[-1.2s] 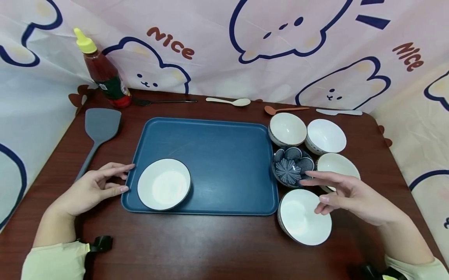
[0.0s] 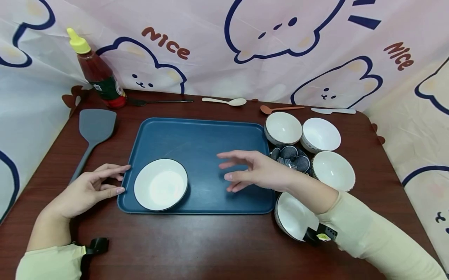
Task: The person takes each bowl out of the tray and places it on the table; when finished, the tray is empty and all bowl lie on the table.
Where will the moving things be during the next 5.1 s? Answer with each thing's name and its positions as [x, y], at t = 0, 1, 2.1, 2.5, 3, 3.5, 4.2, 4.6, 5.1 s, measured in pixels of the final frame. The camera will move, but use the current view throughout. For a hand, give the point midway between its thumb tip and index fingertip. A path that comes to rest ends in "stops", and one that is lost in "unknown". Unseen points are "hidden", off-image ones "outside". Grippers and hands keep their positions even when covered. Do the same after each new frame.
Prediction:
white bowl with dark rim: [161, 185] [161, 185] [213, 185] [239, 186] [273, 190] [308, 194] [360, 210] [365, 212] [359, 217]
right hand: [217, 166] [171, 170] [225, 169] [252, 172] [286, 177] [323, 182] [369, 193] [373, 196] [367, 201]

